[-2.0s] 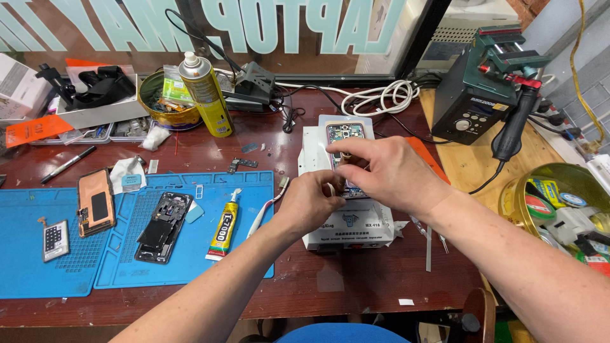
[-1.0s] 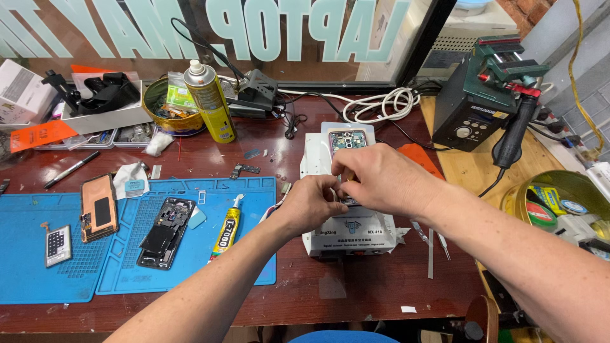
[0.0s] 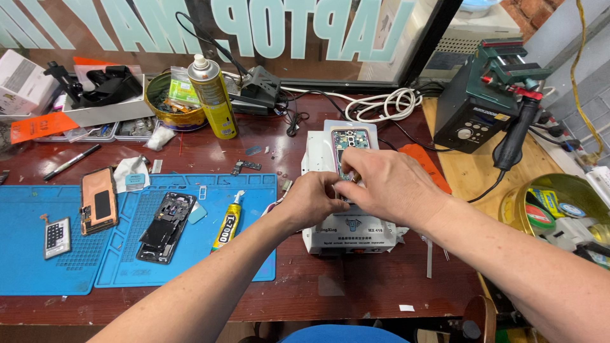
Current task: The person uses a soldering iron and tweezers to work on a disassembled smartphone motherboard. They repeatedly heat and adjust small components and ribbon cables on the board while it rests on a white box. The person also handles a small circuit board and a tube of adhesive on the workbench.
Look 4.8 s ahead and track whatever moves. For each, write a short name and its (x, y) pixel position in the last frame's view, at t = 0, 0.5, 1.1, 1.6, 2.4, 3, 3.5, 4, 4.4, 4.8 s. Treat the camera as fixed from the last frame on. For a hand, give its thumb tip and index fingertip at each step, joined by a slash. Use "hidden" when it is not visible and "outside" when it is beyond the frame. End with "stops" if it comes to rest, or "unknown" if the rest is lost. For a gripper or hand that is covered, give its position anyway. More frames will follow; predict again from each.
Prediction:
gold precision screwdriver: (347, 177) (344, 172) (349, 172) (347, 173) (420, 178) (399, 176) (375, 160) (374, 167) (378, 161) (384, 142)
left hand: (344, 209)/(341, 200) (342, 209)/(338, 199) (342, 209)/(336, 199) (341, 208)/(339, 195) (352, 214)/(359, 199) (350, 204)/(341, 190) (295, 145)/(297, 139) (304, 139)/(303, 139) (299, 155)/(295, 147) (342, 162)/(343, 161)
right hand: (339, 185)/(354, 175) (339, 176)/(341, 164) (343, 183)/(343, 168) (345, 178)/(341, 164) (425, 165)/(430, 154) (402, 164)/(414, 153) (384, 146)/(383, 148) (382, 153)/(387, 158) (382, 150)/(379, 154) (379, 135)/(391, 128)

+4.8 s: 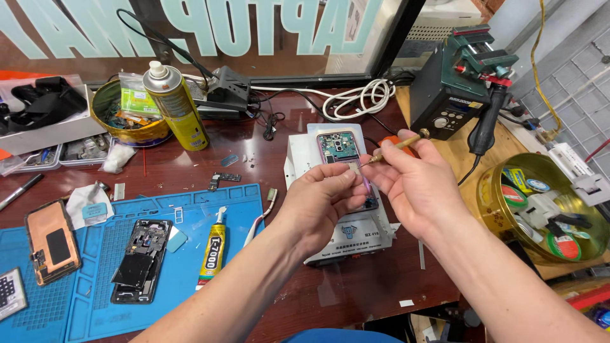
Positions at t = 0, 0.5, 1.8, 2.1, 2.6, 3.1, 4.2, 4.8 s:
gold precision screwdriver: (393, 149) (427, 146) (413, 166) (402, 173) (395, 175) (387, 178) (379, 194) (364, 186)
left hand: (351, 174)/(350, 171) (376, 184)/(374, 179) (353, 209)/(351, 188) (356, 216)/(355, 192) (359, 217)/(357, 199) stops
right hand: (388, 143)/(397, 133) (415, 152)/(456, 108) (403, 176)/(434, 129) (393, 186)/(419, 139) (385, 188)/(412, 142) (379, 191)/(402, 146) (371, 193)/(374, 162) (361, 195)/(371, 184)

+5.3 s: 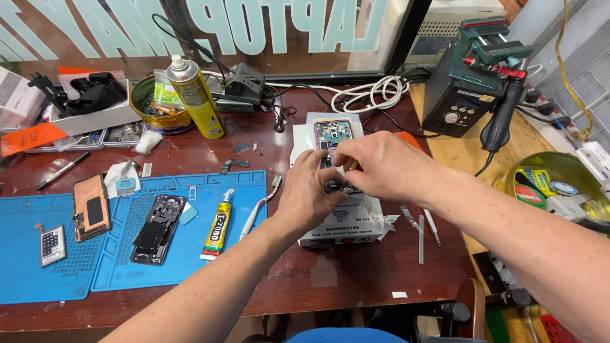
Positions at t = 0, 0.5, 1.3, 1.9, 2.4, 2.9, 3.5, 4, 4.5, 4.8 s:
gold precision screwdriver: (345, 166) (342, 166) (345, 163) (361, 159) (369, 129) (344, 122) (340, 115) (352, 116) (347, 110) (348, 98)
left hand: (345, 199)/(342, 182) (344, 200)/(343, 179) (343, 199)/(341, 177) (349, 198)/(346, 174) (325, 140)/(313, 138) (302, 113)/(301, 111) (305, 122)/(307, 119) (304, 104)/(303, 105) (295, 100)/(296, 90) (299, 119)/(300, 109)
right hand: (344, 174)/(344, 164) (336, 169)/(341, 156) (343, 168)/(341, 155) (351, 167)/(347, 130) (365, 121)/(393, 102) (341, 106)/(365, 85) (335, 99)/(355, 76) (350, 102)/(347, 107) (347, 101)/(345, 101) (353, 86)/(371, 61)

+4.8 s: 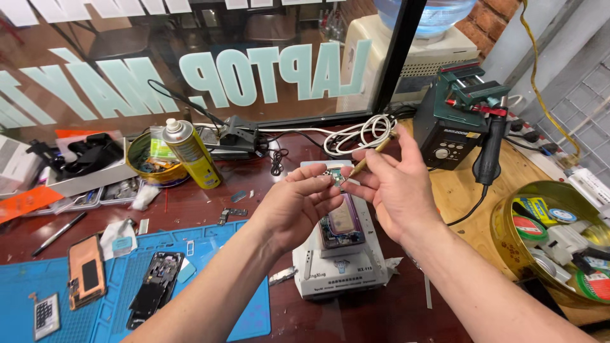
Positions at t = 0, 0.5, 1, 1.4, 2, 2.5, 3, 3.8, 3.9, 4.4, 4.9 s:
gold precision screwdriver: (366, 159) (362, 163) (351, 166) (346, 171) (355, 197) (348, 211) (337, 216) (326, 218) (325, 220) (323, 218) (364, 198)
left hand: (324, 178)/(323, 168) (322, 197)/(324, 186) (318, 198)/(321, 189) (319, 201)/(323, 192) (325, 237)/(317, 219) (326, 243)/(331, 233) stops
right hand: (371, 151)/(384, 126) (362, 153)/(383, 117) (351, 157)/(372, 119) (347, 169)/(364, 125) (352, 203)/(371, 158) (347, 221)/(359, 179) (335, 225)/(336, 192) (330, 222)/(331, 207) (327, 219)/(329, 209) (329, 217)/(324, 210) (357, 195)/(351, 180)

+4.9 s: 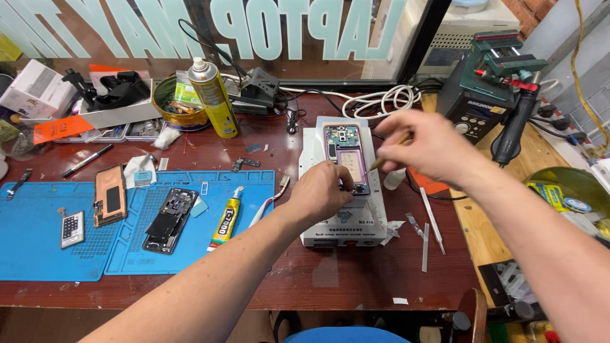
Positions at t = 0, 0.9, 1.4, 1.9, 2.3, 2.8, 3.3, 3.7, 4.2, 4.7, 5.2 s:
gold precision screwdriver: (391, 152) (408, 236) (392, 239) stops
left hand: (346, 199)/(346, 189) (341, 202)/(362, 188) (348, 199)/(344, 181) (350, 200)/(342, 180) (349, 199)/(342, 174) (342, 193)/(328, 177) (340, 194)/(326, 174) (341, 193)/(326, 172) (340, 195)/(327, 170) (340, 196)/(325, 171) (342, 196)/(331, 176)
right hand: (382, 151)/(376, 137) (399, 236)/(409, 206) (369, 184)/(373, 186) (360, 191)/(368, 189) (373, 189)/(374, 180) (363, 189)/(372, 184) stops

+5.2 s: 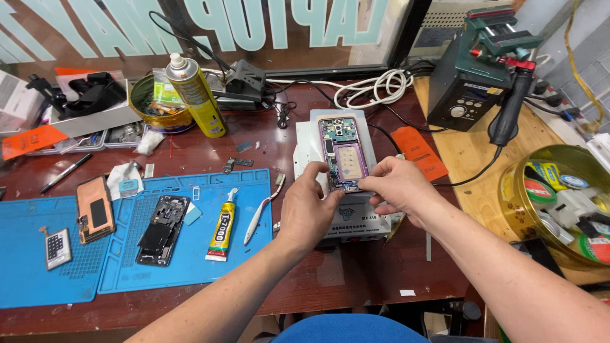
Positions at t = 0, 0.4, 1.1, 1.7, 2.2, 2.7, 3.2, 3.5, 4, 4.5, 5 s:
left hand: (341, 194)/(327, 174) (343, 196)/(343, 190) (339, 192)/(341, 186) (336, 194)/(340, 190) (339, 195)/(335, 174) (341, 197)/(341, 183) (338, 198)/(341, 186) (340, 197)/(341, 185) (338, 195)/(338, 184) (323, 195)/(316, 184) (324, 179)/(321, 179)
right hand: (361, 183)/(368, 182) (360, 186)/(371, 184) (359, 183)/(368, 181) (361, 185)/(368, 184) (361, 187)/(367, 184) (361, 186)/(367, 184) (360, 186)/(365, 184) (359, 187)/(365, 184) (360, 186)/(363, 181) (359, 198)/(357, 178) (368, 186)/(372, 179)

